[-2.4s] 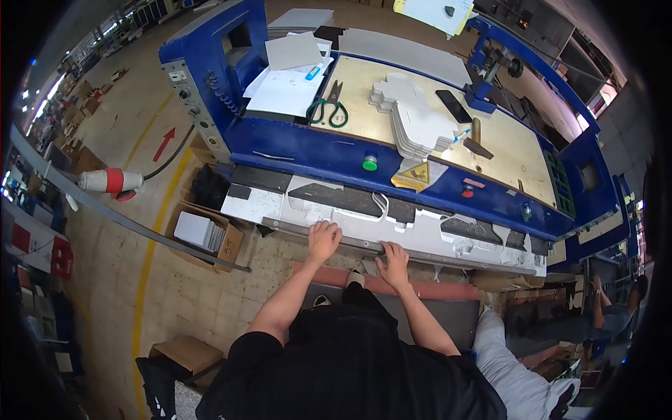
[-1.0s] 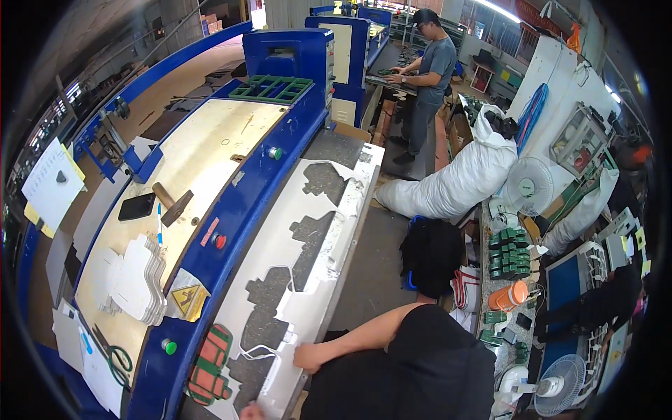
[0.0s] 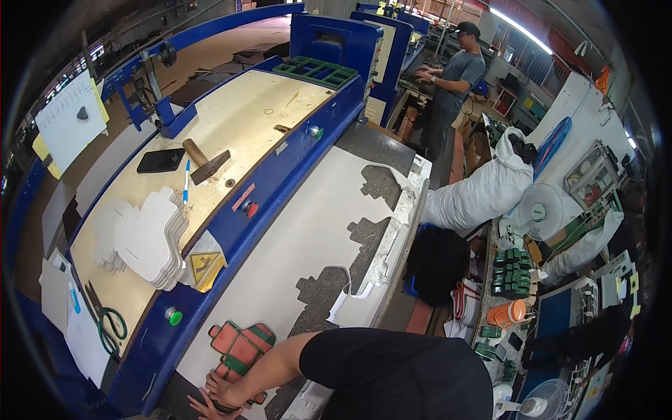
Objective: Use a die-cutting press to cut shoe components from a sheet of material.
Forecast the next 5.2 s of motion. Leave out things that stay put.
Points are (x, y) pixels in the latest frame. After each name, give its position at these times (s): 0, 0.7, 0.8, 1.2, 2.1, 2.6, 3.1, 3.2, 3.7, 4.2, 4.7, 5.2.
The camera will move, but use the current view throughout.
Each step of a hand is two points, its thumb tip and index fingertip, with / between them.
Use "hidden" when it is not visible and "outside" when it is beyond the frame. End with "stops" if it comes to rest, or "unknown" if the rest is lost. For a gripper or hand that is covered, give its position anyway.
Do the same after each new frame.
green and red cutting die: (240, 357) (255, 355) (265, 352) (295, 293) (412, 179) (399, 189) (344, 274) (334, 280) (316, 272) (308, 275) (299, 266) (264, 259)
left hand: (244, 409)/(199, 391) (243, 409)/(206, 388) (241, 406)/(205, 387) (235, 399)/(204, 386) (388, 232)/(375, 217) (360, 242)/(359, 240) (260, 334)/(258, 332) (255, 349)/(253, 347) (245, 366)/(247, 363) (272, 341)/(256, 333) (296, 313)/(267, 304) (272, 306)/(228, 300)
right hand: (245, 407)/(211, 392) (272, 388)/(223, 371) (282, 378)/(239, 356) (282, 284)/(294, 245) (390, 223)/(381, 188) (373, 219)/(367, 199) (332, 252)/(336, 263) (326, 254)/(332, 267) (326, 235)/(319, 262) (339, 252)/(345, 237) (342, 252)/(327, 221) (309, 243)/(290, 216)

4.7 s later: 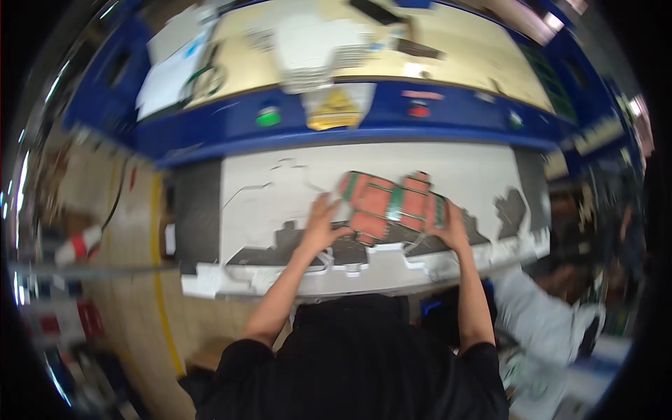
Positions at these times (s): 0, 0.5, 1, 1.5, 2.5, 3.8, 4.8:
green and red cutting die: (395, 205) (378, 170) (365, 167) (366, 168) (365, 168) hidden hidden
sliding press table with dark mat: (362, 220) (362, 220) (362, 220) (362, 220) (362, 220) (400, 203) (373, 179)
left hand: (350, 231)/(340, 201) (341, 206)/(316, 166) (330, 212)/(304, 167) unknown
right hand: (429, 232)/(447, 199) (418, 198)/(428, 164) (410, 184)/(412, 145) (410, 183)/(411, 149) (411, 185)/(412, 149) (452, 226)/(453, 219) (389, 245)/(403, 226)

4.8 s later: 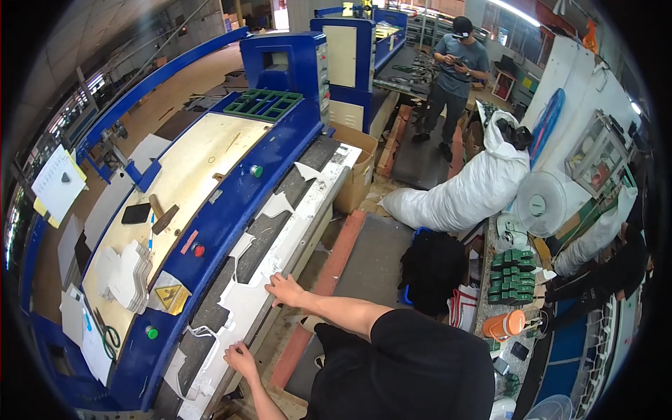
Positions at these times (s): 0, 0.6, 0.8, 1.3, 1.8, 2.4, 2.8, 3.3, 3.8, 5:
green and red cutting die: hidden (201, 298) (201, 298) (210, 307) (241, 243) (281, 241) (273, 241) (265, 242) stops
sliding press table with dark mat: (252, 281) (268, 309) (291, 313) stops
left hand: (240, 343)/(240, 349) (262, 357)/(265, 359) (196, 344)/(200, 346) (205, 326)/(195, 319) (200, 324)/(191, 317) (250, 296)/(242, 291) (250, 287)/(242, 285) (266, 289)/(241, 279) stops
right hand: (276, 306)/(269, 288) (305, 323)/(305, 309) (232, 334)/(228, 324) (218, 329)/(201, 310) (235, 228)/(244, 211) (296, 204)/(300, 226) (310, 224)/(305, 212) (304, 226)/(297, 215) (303, 225)/(296, 214) (310, 225)/(307, 215)

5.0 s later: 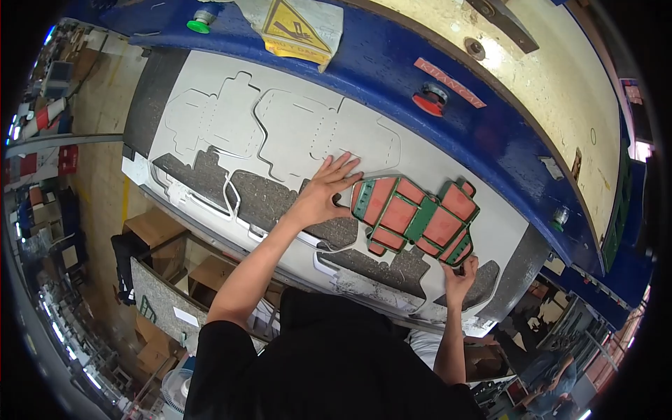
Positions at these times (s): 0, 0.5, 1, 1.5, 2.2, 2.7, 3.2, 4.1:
sliding press table with dark mat: (326, 199) (326, 199) (326, 199) (326, 199) (345, 162) (356, 189) stops
left hand: (351, 216)/(363, 175) (350, 210)/(363, 172) (349, 211)/(362, 175) (325, 233)/(318, 215) (329, 259)/(322, 256) (353, 253)/(344, 239) (344, 255)/(339, 240) (360, 163)/(361, 138)
right hand: (442, 264)/(457, 260) (442, 258)/(459, 253) (441, 257)/(458, 251) (476, 273)/(497, 268) (448, 289)/(448, 293) (420, 279)/(435, 277) (412, 283)/(426, 281) (370, 228)/(389, 177)

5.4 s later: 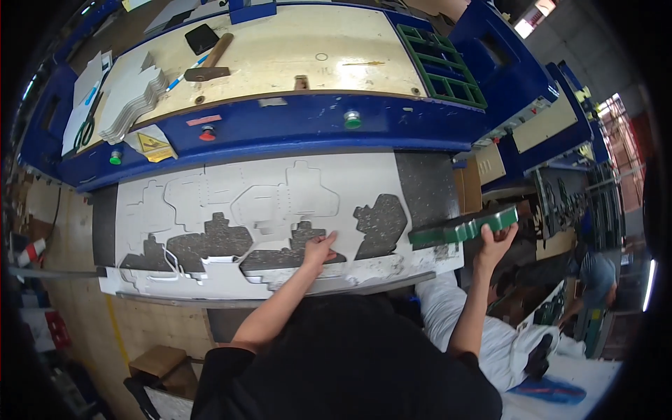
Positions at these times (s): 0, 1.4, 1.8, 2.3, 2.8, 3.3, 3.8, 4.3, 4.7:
green and red cutting die: (465, 228) (390, 200) (391, 181) (392, 182) (389, 182) (385, 181) (387, 183) (382, 183) (386, 179)
white sheet with cutouts: (262, 210) (280, 215) (293, 208) stops
left hand: (332, 234)/(332, 239) (350, 226)/(340, 196) (364, 222)/(351, 196) (360, 221)/(350, 199) (357, 223)/(348, 201) (350, 224)/(341, 199) (352, 216)/(341, 191) (344, 223)/(340, 192) (352, 222)/(350, 189)
right hand: (485, 225)/(505, 218) (405, 218)/(413, 217) (406, 189)/(405, 188) (404, 193)/(404, 191) (399, 191)/(400, 189) (400, 175)/(398, 183) (406, 167)/(401, 184) (397, 174)/(393, 177) (406, 166)/(402, 179)

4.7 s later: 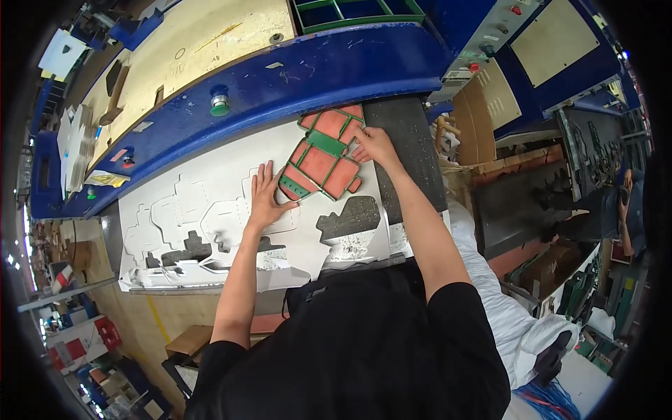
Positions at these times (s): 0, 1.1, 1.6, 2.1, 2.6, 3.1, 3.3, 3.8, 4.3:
sliding press table with dark mat: (257, 215) (257, 215) (257, 215) (257, 215) (257, 215) (252, 212) (240, 213) (236, 215) (267, 183)
left hand: (295, 206)/(285, 170) (292, 201)/(285, 173) (294, 201)/(285, 169) (296, 200)/(283, 168) (291, 196)/(285, 166) (286, 263)/(280, 263) (295, 253)/(286, 249) (285, 233)/(282, 238) (282, 215)/(266, 212)
right hand: (354, 127)/(357, 143) (349, 126)/(348, 138) (349, 126)/(349, 136) (350, 124)/(348, 138) (355, 121)/(357, 136) (350, 141)/(351, 144) (297, 157)/(308, 160) (230, 144)/(246, 156) (310, 210)/(317, 199)

